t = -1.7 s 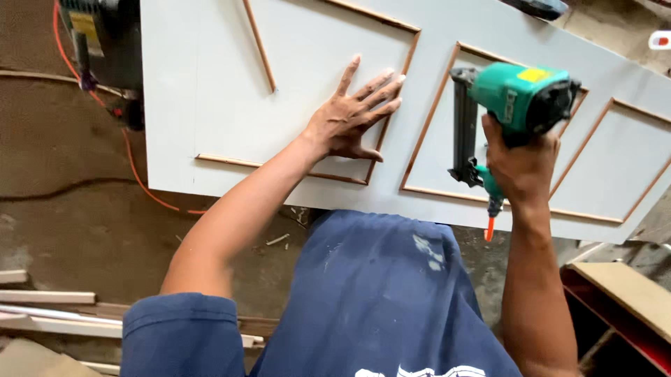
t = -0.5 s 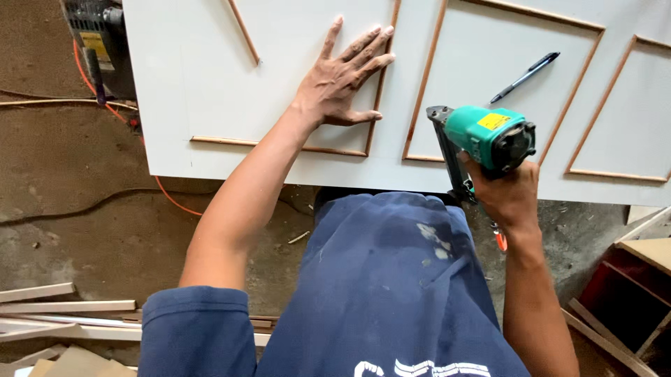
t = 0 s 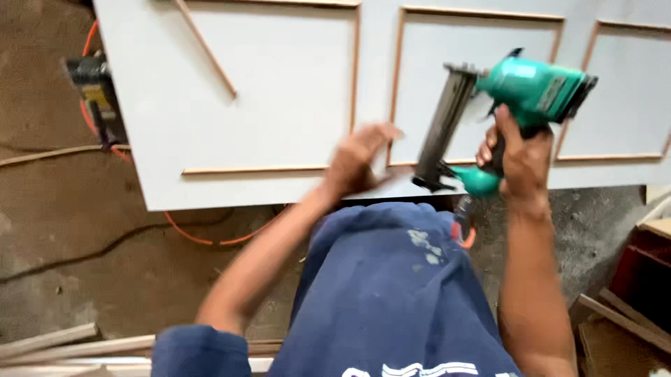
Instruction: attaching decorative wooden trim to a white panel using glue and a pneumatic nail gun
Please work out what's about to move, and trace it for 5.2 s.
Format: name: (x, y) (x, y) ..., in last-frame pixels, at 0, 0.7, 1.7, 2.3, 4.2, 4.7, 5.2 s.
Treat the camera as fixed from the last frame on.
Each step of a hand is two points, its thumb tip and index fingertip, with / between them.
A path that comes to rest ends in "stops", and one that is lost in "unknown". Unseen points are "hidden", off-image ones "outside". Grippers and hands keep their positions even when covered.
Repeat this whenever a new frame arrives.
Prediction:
green pneumatic nail gun: (503, 110) (521, 113) (563, 214) (611, 228) hidden hidden (647, 285)
left hand: (400, 163)/(394, 129) (429, 183)/(392, 196) (397, 149)/(400, 101) (412, 144)/(405, 97) outside outside outside
right hand: (496, 107)/(498, 135) (533, 101)/(510, 136) (585, 215)/(552, 228) (630, 229)/(603, 242) unknown

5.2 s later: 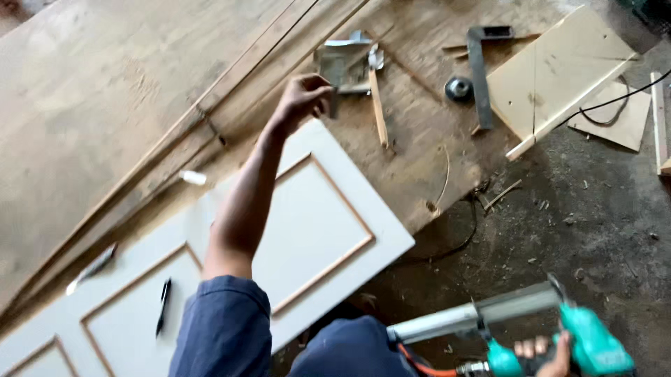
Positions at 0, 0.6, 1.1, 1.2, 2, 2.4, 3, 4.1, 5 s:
green pneumatic nail gun: (550, 335) (462, 342) (386, 364) (373, 368) outside outside outside outside outside
strip of brad nails: (332, 103) (371, 306) (341, 356) (330, 359) outside outside hidden hidden hidden
left hand: (330, 92)/(330, 94) (368, 310)/(367, 302) (340, 367)/(336, 361) (330, 373)/(329, 369) outside outside outside outside outside/(58, 375)
right hand: (567, 330)/(544, 349) (468, 330)/(463, 359) (379, 352)/outside (367, 356)/outside outside outside outside (148, 375)/outside (138, 374)/outside

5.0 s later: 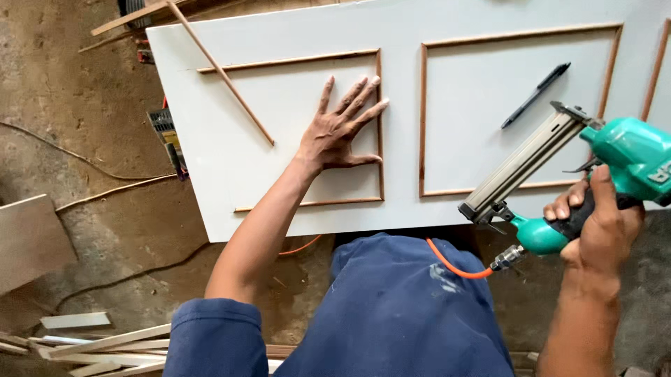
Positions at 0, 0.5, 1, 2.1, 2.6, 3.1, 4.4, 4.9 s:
green pneumatic nail gun: (587, 173) (593, 180) (594, 179) (596, 180) (589, 178) (589, 175) (425, 83) (426, 80)
right hand: (599, 168)/(592, 191) (612, 173)/(598, 205) (616, 174)/(602, 204) (619, 179)/(598, 207) (617, 180)/(601, 205) (609, 170)/(599, 204) (409, 98)/(433, 123) (411, 95)/(436, 120)

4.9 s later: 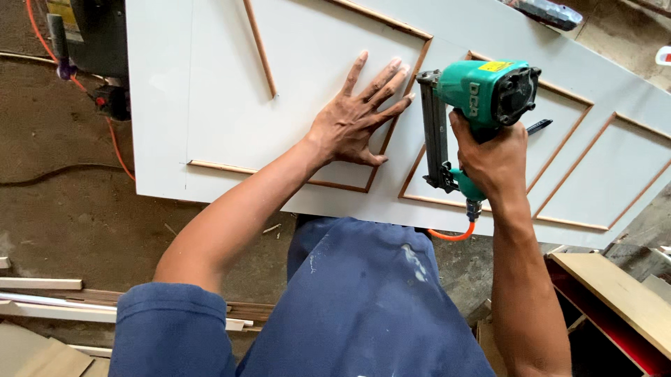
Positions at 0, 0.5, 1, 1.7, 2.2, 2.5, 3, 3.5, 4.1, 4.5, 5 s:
green pneumatic nail gun: (477, 107) (473, 102) (477, 100) (442, 208) (419, 209) (416, 206) (417, 204) (412, 208) (414, 207) (412, 206) (445, 169)
left hand: (385, 159)/(415, 95) (383, 160)/(413, 97) (384, 158)/(416, 95) (382, 165)/(416, 98) (383, 159)/(415, 99) (383, 159)/(414, 98) (384, 157)/(414, 97) (383, 156)/(414, 96) (382, 158)/(414, 95) (383, 159)/(415, 95) (383, 172)/(395, 93)
right hand: (454, 113)/(470, 148) (453, 114)/(470, 132) (457, 112)/(466, 124) (428, 223)/(438, 218) (405, 225)/(419, 233) (407, 224)/(419, 231) (408, 222)/(422, 230) (410, 228)/(419, 232) (416, 230)/(423, 232) (413, 226)/(424, 234) (430, 184)/(444, 192)

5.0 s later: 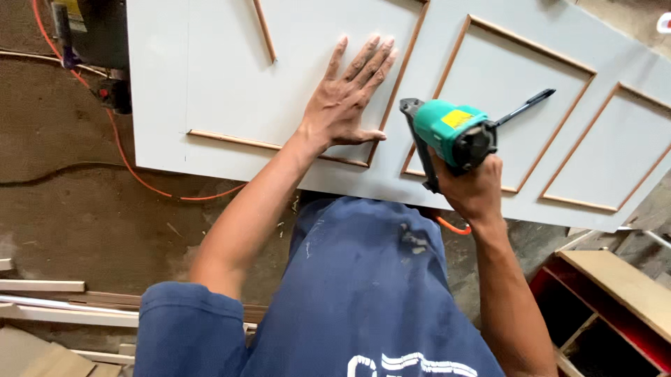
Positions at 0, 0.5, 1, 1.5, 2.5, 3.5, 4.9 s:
green pneumatic nail gun: (449, 134) (438, 127) (438, 128) (438, 131) (490, 186) (515, 220) (499, 254)
thin wooden trim strip: (264, 29) (264, 29) (264, 29) (264, 29) outside (146, 114) (180, 54)
left hand: (385, 141)/(396, 55) (392, 114)/(392, 44) (393, 112)/(393, 40) (390, 112)/(391, 38) (251, 1)/(230, 4) (186, 192)/(177, 176) (195, 110)/(170, 114)
right hand: (434, 150)/(448, 159) (424, 143)/(445, 162) (422, 143)/(435, 152) (427, 151)/(435, 159) (476, 193)/(494, 186) (501, 226)/(505, 238) (481, 252)/(480, 264)

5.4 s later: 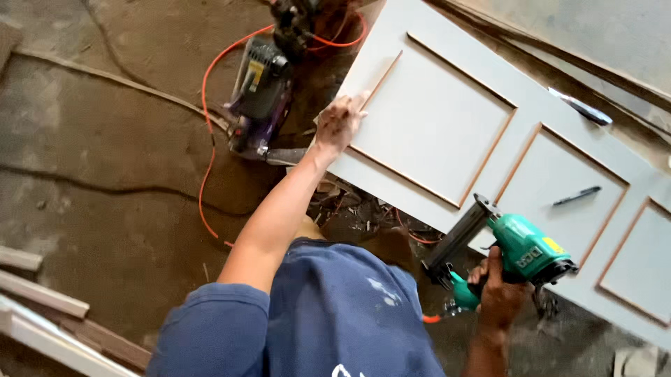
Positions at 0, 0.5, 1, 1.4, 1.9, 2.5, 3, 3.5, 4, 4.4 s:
green pneumatic nail gun: (505, 253) (488, 234) (518, 141) (512, 131) (512, 133) (513, 132) (513, 132) (513, 133) (511, 135) (508, 135)
thin wooden trim strip: (372, 92) (366, 94) (379, 85) (380, 81) (381, 82) (381, 81) (380, 80) (376, 90) stops
left hand: (364, 111)/(367, 95) (365, 108)/(371, 82) (365, 120)/(384, 78) (370, 114)/(390, 78) stops
right hand: (493, 246)/(486, 274) (470, 228)/(463, 249) (498, 145)/(500, 162) (496, 134)/(498, 143) (496, 135)/(499, 146) (496, 135)/(501, 147) (498, 135)/(500, 147) (497, 137)/(503, 158) (494, 143)/(496, 150) (491, 143)/(493, 151)

